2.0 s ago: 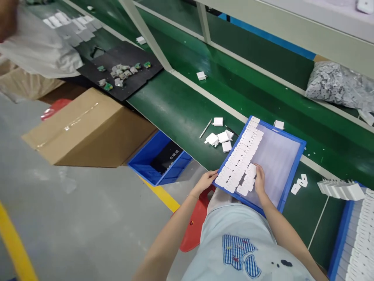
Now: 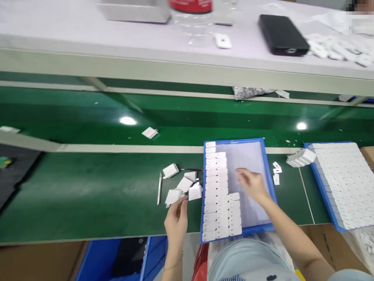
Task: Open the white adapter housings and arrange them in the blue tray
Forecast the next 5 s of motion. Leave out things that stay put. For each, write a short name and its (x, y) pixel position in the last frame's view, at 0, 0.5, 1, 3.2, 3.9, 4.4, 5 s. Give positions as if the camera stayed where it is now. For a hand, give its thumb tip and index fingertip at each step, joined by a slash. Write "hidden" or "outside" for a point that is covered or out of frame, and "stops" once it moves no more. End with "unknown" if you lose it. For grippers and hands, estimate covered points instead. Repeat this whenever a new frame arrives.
row of white adapters: (301, 158) (302, 155) (304, 154) (234, 172) stops
white power adapter: (150, 133) (150, 133) (150, 133) (150, 133) (150, 133) (221, 135) (189, 188)
white power adapter: hidden hidden hidden (211, 144) (230, 143) hidden hidden
right hand: (239, 174)/(235, 172) (311, 152)/(299, 154) (308, 148)/(295, 148) (218, 151)/(214, 147) (231, 147)/(230, 143) (217, 137)/(217, 133) (191, 198)/(174, 200)

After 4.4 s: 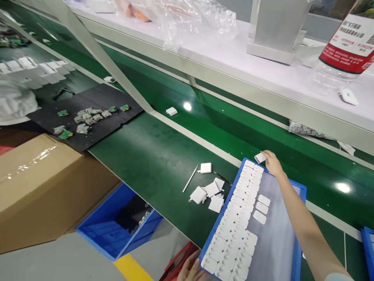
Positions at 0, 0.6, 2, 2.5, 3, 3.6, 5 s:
blue tray partly filled with adapters: (257, 229) (259, 231) (259, 230) (257, 227) (260, 227) (287, 255) (330, 280)
white power adapter: (260, 158) (209, 196) (211, 202) stops
bunch of white cover plates: (312, 241) (312, 241) (307, 234) (304, 238) (313, 267) outside hidden
right hand: (259, 160)/(260, 156) (214, 209)/(201, 201) (301, 228)/(307, 226) (295, 229)/(299, 227) (300, 246)/(299, 246) (319, 277)/(320, 280) (311, 194)/(309, 194)

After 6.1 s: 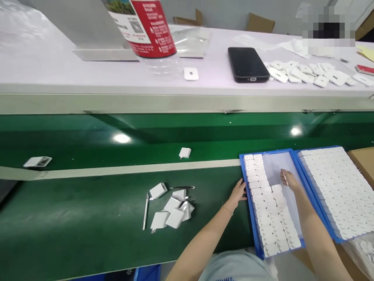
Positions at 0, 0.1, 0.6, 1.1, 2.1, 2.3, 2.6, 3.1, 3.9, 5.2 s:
bunch of white cover plates: (286, 179) (293, 188) (291, 205) (298, 225) (236, 203) (233, 203) (243, 212) stops
white adapter housing: (185, 153) (185, 153) (185, 153) (185, 153) (214, 191) (211, 200) (208, 194) (136, 229) (145, 236) (236, 201)
white cover plate with port slot: hidden hidden hidden hidden hidden hidden hidden (140, 223) hidden outside
left hand: (246, 182)/(246, 181) (247, 190)/(246, 187) (249, 202)/(246, 196) (252, 206)/(251, 206) (169, 218)/(168, 185) (135, 254)/(137, 212) (150, 244)/(150, 213) (96, 248)/(84, 251) outside outside/(194, 253)
right hand: (284, 168)/(280, 168) (286, 174)/(283, 174) (287, 191)/(284, 191) (297, 206)/(293, 216) (232, 205)/(231, 200) (226, 204)/(229, 197) (216, 201)/(218, 196) (199, 211)/(201, 209) (128, 229)/(135, 218) outside/(201, 258)

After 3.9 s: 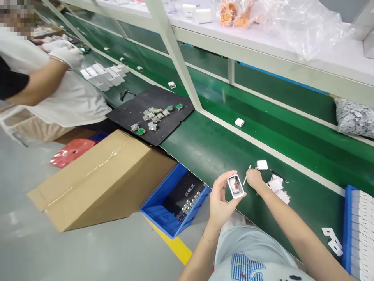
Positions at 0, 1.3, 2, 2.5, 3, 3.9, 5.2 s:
white adapter housing: (235, 186) (326, 222) (338, 237) (336, 226) (329, 226) (353, 228) hidden
white adapter housing: (240, 123) (240, 123) (240, 123) (240, 123) (240, 123) (240, 123) (334, 219)
left hand: (244, 193)/(232, 175) outside outside outside outside (299, 189)/(301, 189) outside
right hand: (242, 176)/(245, 172) outside outside outside outside outside (333, 227)/(331, 222)

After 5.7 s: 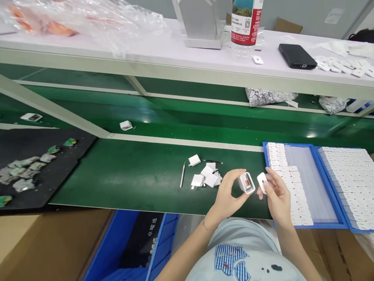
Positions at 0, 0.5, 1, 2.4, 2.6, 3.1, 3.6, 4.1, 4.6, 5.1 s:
white adapter housing: (247, 183) (248, 186) (249, 178) (254, 180) (258, 183) (277, 198) (290, 209) (303, 220) (283, 186) (282, 180)
white cover plate with port slot: (262, 183) (265, 186) (270, 183) (255, 182) (253, 190) (262, 202) (267, 205) (272, 208) (269, 197) (263, 188)
left hand: (248, 188)/(246, 174) (248, 186)/(248, 175) (249, 181)/(248, 170) (253, 190)/(255, 177) (250, 186)/(250, 169) (258, 203)/(261, 175) (262, 203)/(264, 174) (266, 205)/(270, 178) (264, 191)/(263, 171) (252, 170)/(258, 172)
right hand: (263, 181)/(262, 169) (264, 191)/(265, 178) (262, 185)/(265, 169) (253, 186)/(252, 171) (253, 192)/(255, 173) (261, 204)/(268, 178) (268, 205)/(275, 181) (277, 208)/(267, 197) (273, 187)/(264, 176) (272, 185)/(268, 179)

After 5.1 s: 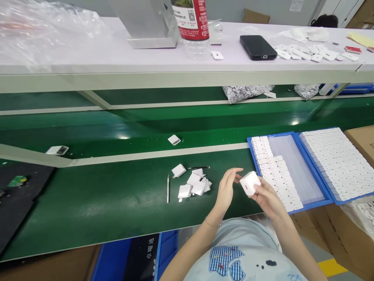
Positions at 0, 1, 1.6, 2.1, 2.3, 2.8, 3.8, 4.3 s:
white adapter housing: (174, 140) (189, 132) (194, 162) (184, 214) (195, 216) (214, 195) (224, 180) (229, 165)
white cover plate with port slot: hidden hidden (245, 182) (228, 195) (232, 194) (239, 190) (242, 188) (241, 175)
left hand: (233, 171)/(241, 172) (195, 138)/(194, 135) (216, 180)/(213, 165) (229, 195)/(220, 179) (230, 198)/(232, 192) (233, 202)/(226, 173) (240, 186)/(238, 166) (238, 172)/(235, 163)
right hand: (255, 182)/(252, 177) (264, 162)/(260, 158) (247, 181)/(243, 180) (234, 201)/(226, 185) (234, 201)/(228, 185) (240, 192)/(238, 176) (246, 171)/(238, 165) (248, 174)/(246, 163)

